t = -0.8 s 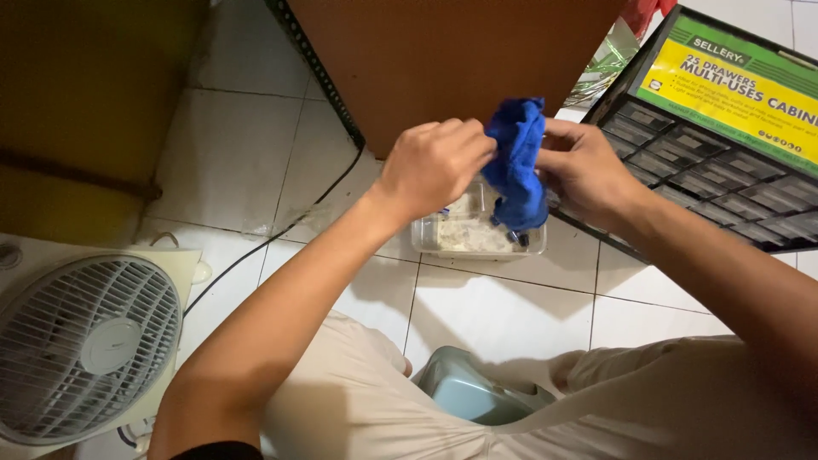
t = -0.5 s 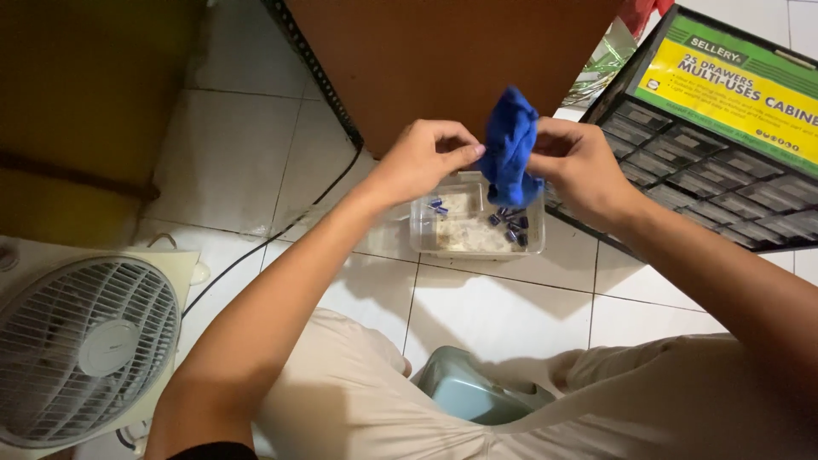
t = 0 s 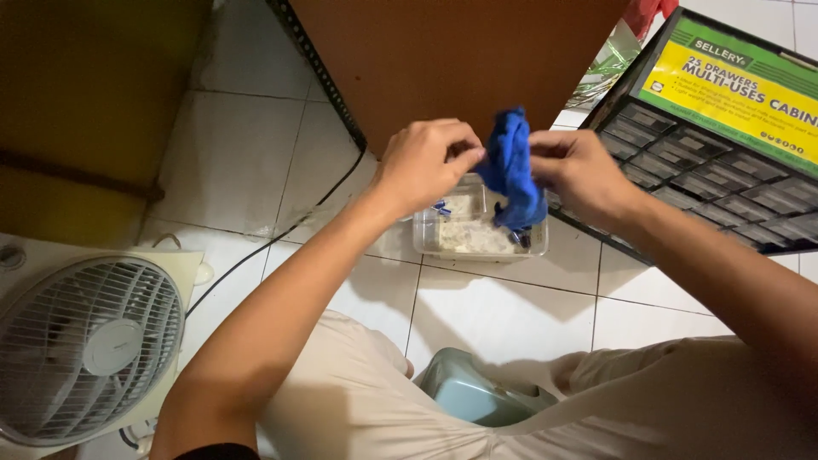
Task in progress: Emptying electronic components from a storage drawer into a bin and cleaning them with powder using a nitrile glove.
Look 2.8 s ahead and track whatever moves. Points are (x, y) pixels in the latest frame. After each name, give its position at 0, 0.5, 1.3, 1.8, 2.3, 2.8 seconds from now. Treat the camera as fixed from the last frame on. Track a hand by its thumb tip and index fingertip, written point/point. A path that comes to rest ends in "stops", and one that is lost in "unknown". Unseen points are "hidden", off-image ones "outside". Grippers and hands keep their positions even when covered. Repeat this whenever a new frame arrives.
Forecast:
blue cloth: (514, 169) (505, 191) (507, 179) (504, 185) (511, 171) (529, 149)
left hand: (478, 153)/(480, 150) (476, 167)/(475, 164) (481, 157)/(479, 160) (474, 160)/(473, 168) (499, 152)/(501, 132) (494, 139)/(501, 134)
right hand: (494, 165)/(493, 159) (491, 177)/(487, 175) (502, 160)/(498, 161) (494, 178)/(489, 172) (497, 151)/(494, 159) (520, 159)/(511, 144)

